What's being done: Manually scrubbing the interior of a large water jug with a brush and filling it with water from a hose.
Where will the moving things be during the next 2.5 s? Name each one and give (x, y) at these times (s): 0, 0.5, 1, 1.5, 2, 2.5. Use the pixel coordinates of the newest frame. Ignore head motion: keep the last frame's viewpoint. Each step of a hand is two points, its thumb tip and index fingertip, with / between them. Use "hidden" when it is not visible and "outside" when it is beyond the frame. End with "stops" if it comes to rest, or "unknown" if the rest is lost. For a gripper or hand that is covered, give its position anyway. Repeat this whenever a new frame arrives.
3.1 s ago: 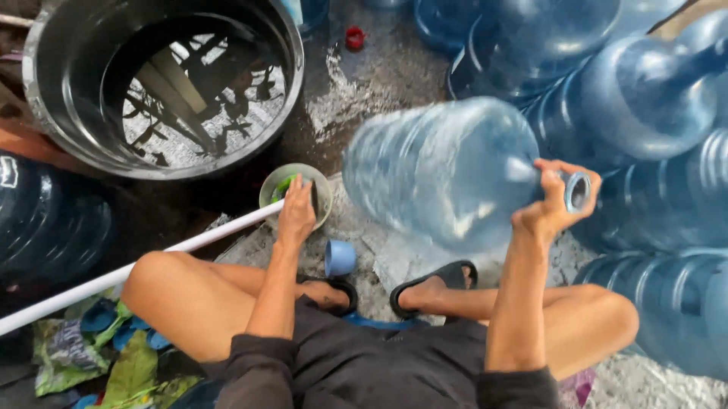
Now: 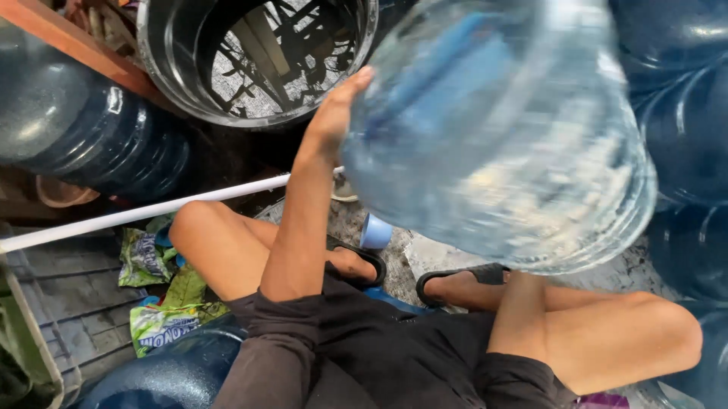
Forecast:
large clear blue water jug: (498, 131) (574, 163) (495, 98) (476, 66) (465, 66) (487, 77)
small blue plastic cup: (377, 232) (379, 236) (358, 93) (288, 116) outside hidden
left hand: (370, 75)/(389, 76) (376, 231)/(389, 221) (347, 116)/(337, 86) (286, 121)/(277, 115) outside unknown

